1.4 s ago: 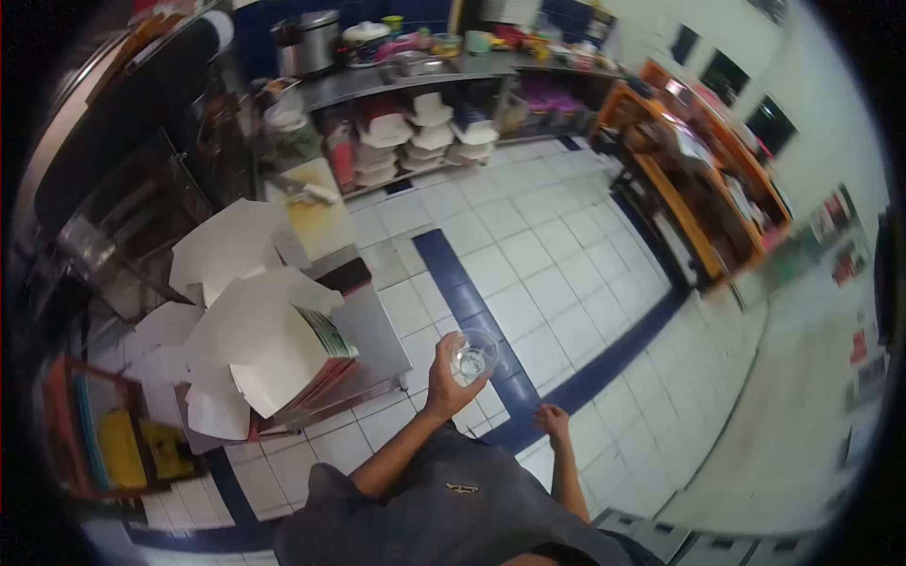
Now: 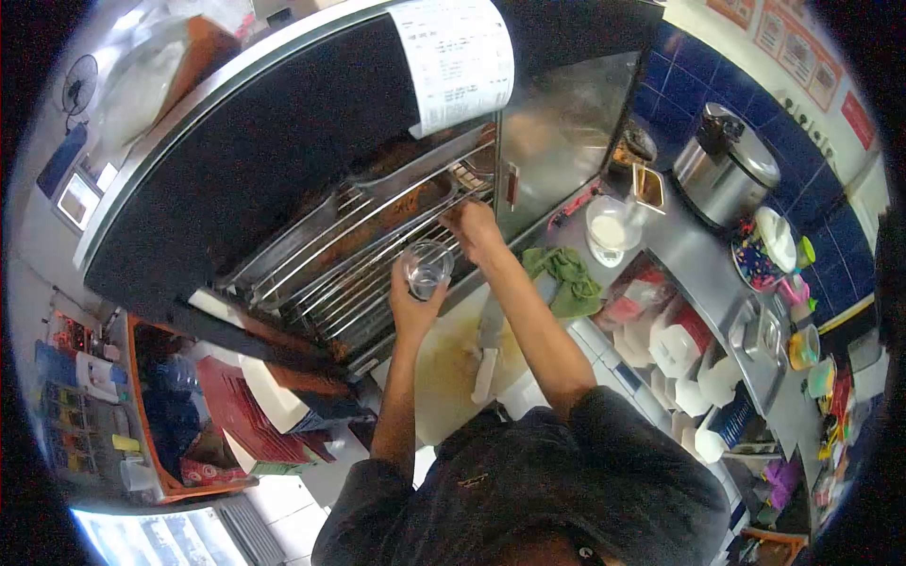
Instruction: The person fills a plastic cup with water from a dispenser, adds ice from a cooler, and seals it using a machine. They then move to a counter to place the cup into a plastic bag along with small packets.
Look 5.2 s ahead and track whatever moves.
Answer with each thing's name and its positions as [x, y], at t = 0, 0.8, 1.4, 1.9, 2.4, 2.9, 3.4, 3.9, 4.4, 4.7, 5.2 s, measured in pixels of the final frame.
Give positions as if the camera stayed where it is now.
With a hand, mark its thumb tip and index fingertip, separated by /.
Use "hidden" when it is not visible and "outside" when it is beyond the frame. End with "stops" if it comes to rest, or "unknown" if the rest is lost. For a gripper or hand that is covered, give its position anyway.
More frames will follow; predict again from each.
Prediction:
clear plastic cup: [426, 269] hidden hidden [449, 302] [427, 535] [235, 532] [167, 512] [96, 418] stops
left hand: [444, 278]/[407, 247] [428, 213]/[418, 204] [435, 209]/[426, 197] [467, 299]/[426, 289] [413, 550]/[410, 510] outside [156, 513]/[160, 507] [95, 411]/[92, 423] [97, 408]/[95, 421] [94, 407]/[91, 415] [97, 412]/[99, 419]
right hand: [454, 200]/[445, 194] [457, 192]/[453, 184] [458, 194]/[449, 185] [458, 208]/[451, 203] outside unknown

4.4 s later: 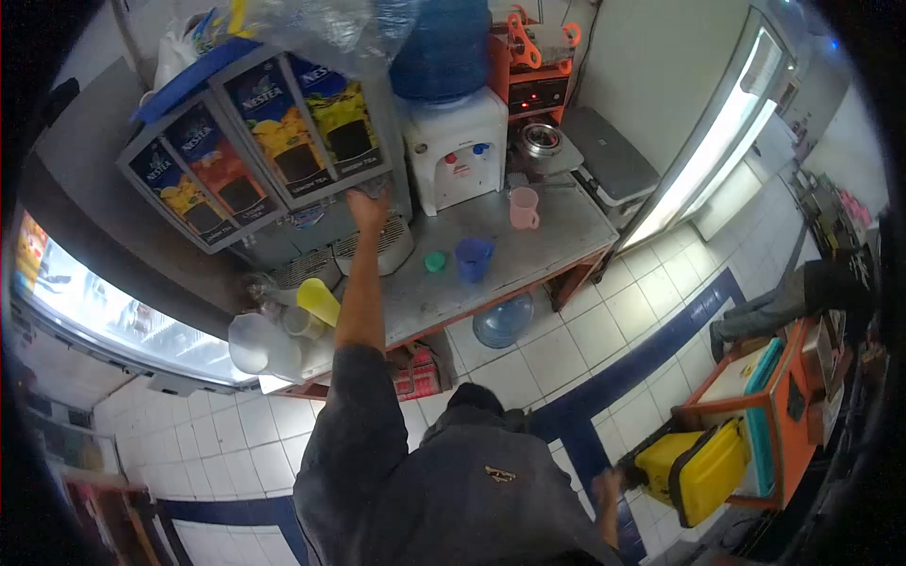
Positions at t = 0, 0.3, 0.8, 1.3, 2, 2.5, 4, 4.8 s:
clear plastic cup: [371, 188] [373, 192] [367, 200] [382, 194] [385, 190] [384, 189] [573, 137] [599, 122]
grey cooler lid: [609, 153] [609, 153] [609, 153] [602, 151] [602, 151] [601, 152] [647, 125] [642, 124]
metal ice scoop: hidden hidden hidden hidden hidden hidden [615, 142] [591, 175]
left hand: [384, 188]/[355, 180] [384, 183]/[361, 174] [376, 193]/[362, 193] [382, 183]/[369, 185] [386, 181]/[370, 180] [384, 182]/[368, 181] [588, 138]/[552, 130] [613, 121]/[576, 119]
right hand: [602, 466]/[599, 470] [653, 342]/[654, 339] [626, 208]/[628, 198] [593, 178]/[595, 160] [593, 180]/[596, 157] [593, 181]/[596, 158] [656, 108]/[657, 98] [598, 175]/[599, 172]

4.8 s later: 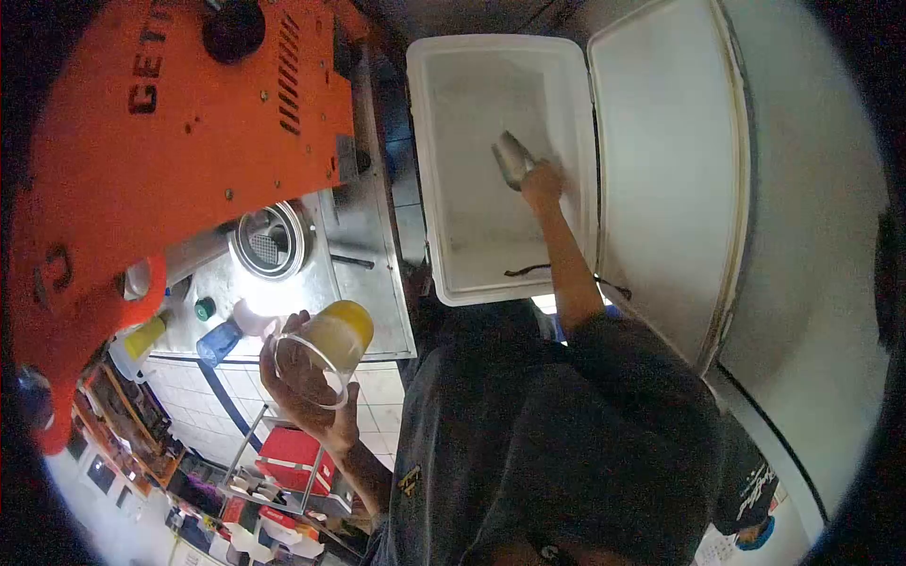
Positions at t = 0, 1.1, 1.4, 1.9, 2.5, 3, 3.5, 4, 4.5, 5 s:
clear plastic cup: [323, 351] [340, 247] [374, 250] [434, 218] [502, 262] [468, 285] [286, 424] [213, 353] [224, 342] [192, 353]
grey cooler lid: [668, 177] [668, 177] [668, 177] [668, 177] [668, 177] [668, 177] [668, 177] [649, 176] [501, 195] [479, 212]
metal ice scoop: [512, 160] [463, 148] [457, 130] [507, 164] [544, 252] [551, 232] [505, 204] [505, 204] hidden hidden
left hand: [357, 376]/[258, 335] [386, 317]/[286, 270] [396, 312]/[321, 259] [438, 245]/[405, 186] [497, 255]/[500, 198] [481, 266]/[458, 212] [359, 329]/[296, 287] [272, 276]/[208, 255] [266, 276]/[224, 250] [263, 293]/[281, 299]
right hand: [527, 165]/[539, 154] [463, 153]/[469, 162] [461, 151]/[469, 150] [533, 174]/[531, 182] [587, 274]/[597, 298] [585, 258]/[593, 270] [551, 229]/[562, 231] [677, 347]/[710, 349] [436, 307]/[442, 287] [431, 326]/[445, 313]

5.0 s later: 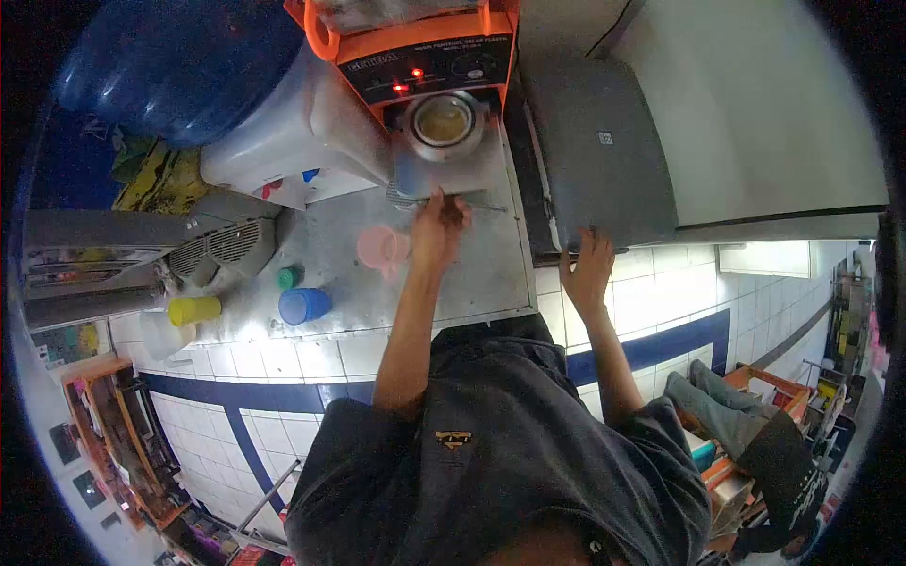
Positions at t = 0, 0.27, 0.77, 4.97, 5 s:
metal cup tray of the sealing machine: [442, 139] [443, 116] [443, 113] [432, 114] [432, 114]
left hand: [435, 182]/[451, 193] [429, 128]/[446, 130] [429, 110]/[446, 107] outside outside
right hand: [568, 248]/[583, 226] [568, 270]/[582, 247] [564, 280]/[577, 260] [647, 140]/[587, 140] [647, 140]/[587, 140]

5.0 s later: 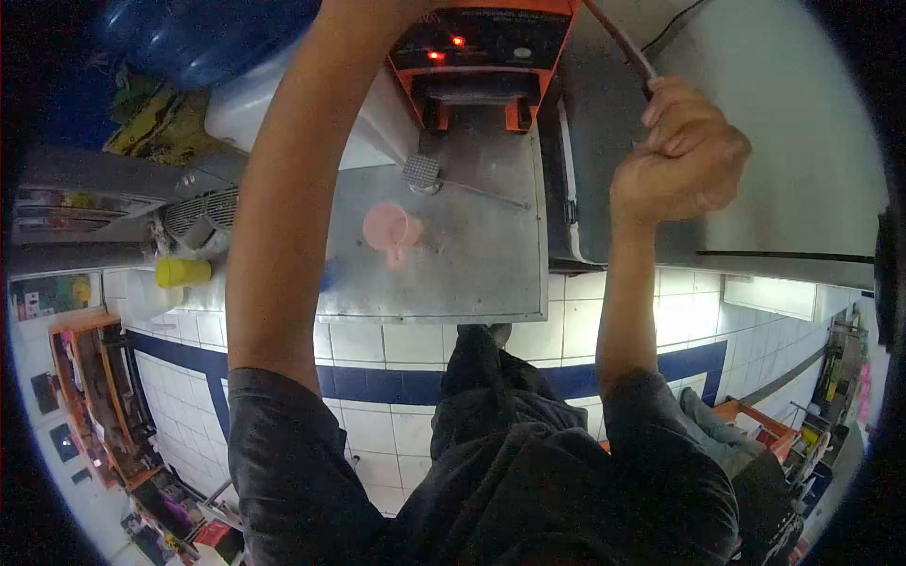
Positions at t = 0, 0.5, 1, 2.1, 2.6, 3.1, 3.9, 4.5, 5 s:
clear plastic cup: hidden hidden hidden [515, 75] [484, 102] [337, 373] [192, 473] [151, 468] [141, 477]
metal cup tray of the sealing machine: [471, 89] [471, 89] [471, 89] [476, 132] [488, 130] [488, 130] hidden hidden hidden
left hand: outside outside outside [463, 79]/[453, 27] [505, 118]/[445, 89] [363, 392]/[277, 352] [190, 476]/[177, 477] [149, 473]/[144, 472] [135, 479]/[134, 484]

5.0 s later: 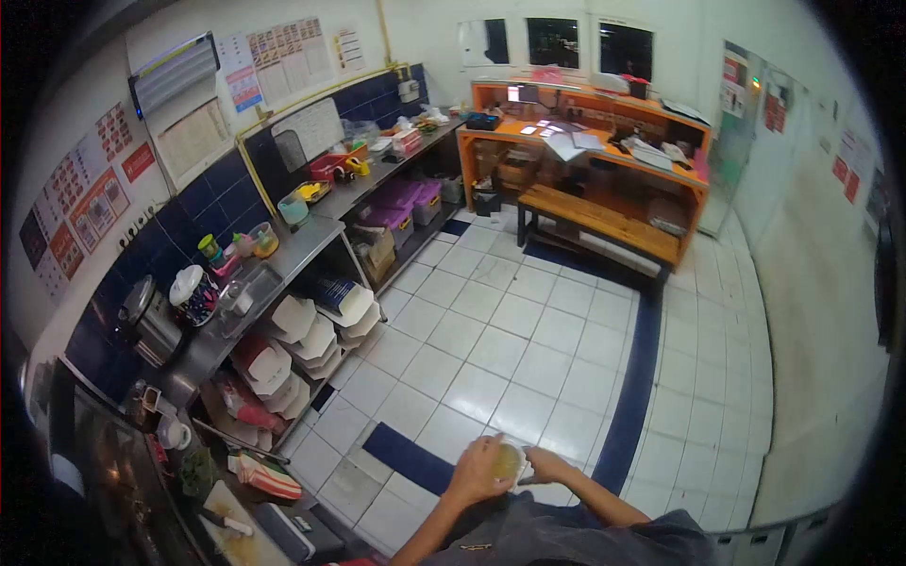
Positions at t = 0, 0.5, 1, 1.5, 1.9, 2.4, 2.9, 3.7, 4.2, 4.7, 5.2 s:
clear plastic cup: [505, 463] [437, 258] [428, 168] [427, 132] [425, 125] [410, 109] hidden hidden hidden hidden hidden
left hand: [512, 471]/[500, 432] [445, 269]/[433, 249] [433, 175]/[424, 165] [431, 138]/[425, 130] [429, 130]/[426, 124] [403, 113]/[398, 112] [323, 171]/[316, 176] [326, 167]/[323, 167] [324, 156]/[324, 157] [325, 162]/[324, 164] [326, 164]/[326, 164]
right hand: [517, 475]/[516, 447] [534, 356]/[538, 359] [517, 272]/[520, 272] [462, 158]/[463, 159] [446, 129]/[447, 130] [397, 116]/[394, 116] [348, 133]/[346, 133] [323, 157]/[321, 158] [322, 155]/[323, 157] [325, 162]/[326, 162] [327, 165]/[326, 165]

